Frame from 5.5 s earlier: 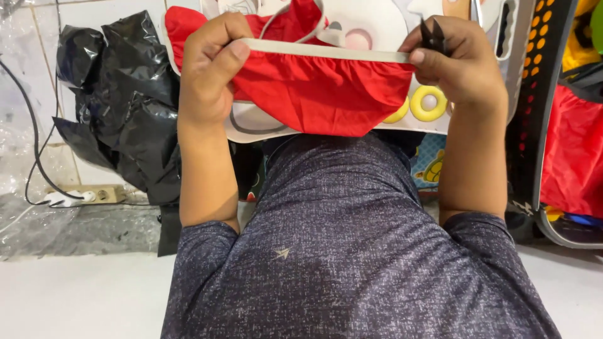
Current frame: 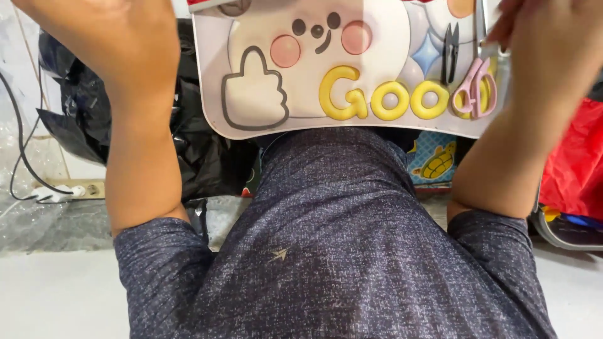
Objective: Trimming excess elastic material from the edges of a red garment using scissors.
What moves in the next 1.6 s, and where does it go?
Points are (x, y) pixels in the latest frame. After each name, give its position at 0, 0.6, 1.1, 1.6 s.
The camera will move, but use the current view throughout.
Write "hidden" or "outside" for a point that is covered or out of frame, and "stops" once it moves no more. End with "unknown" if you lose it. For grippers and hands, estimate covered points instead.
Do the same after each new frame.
red garment with white elastic: (209, 4) (294, 37) (341, 56) (323, 75)

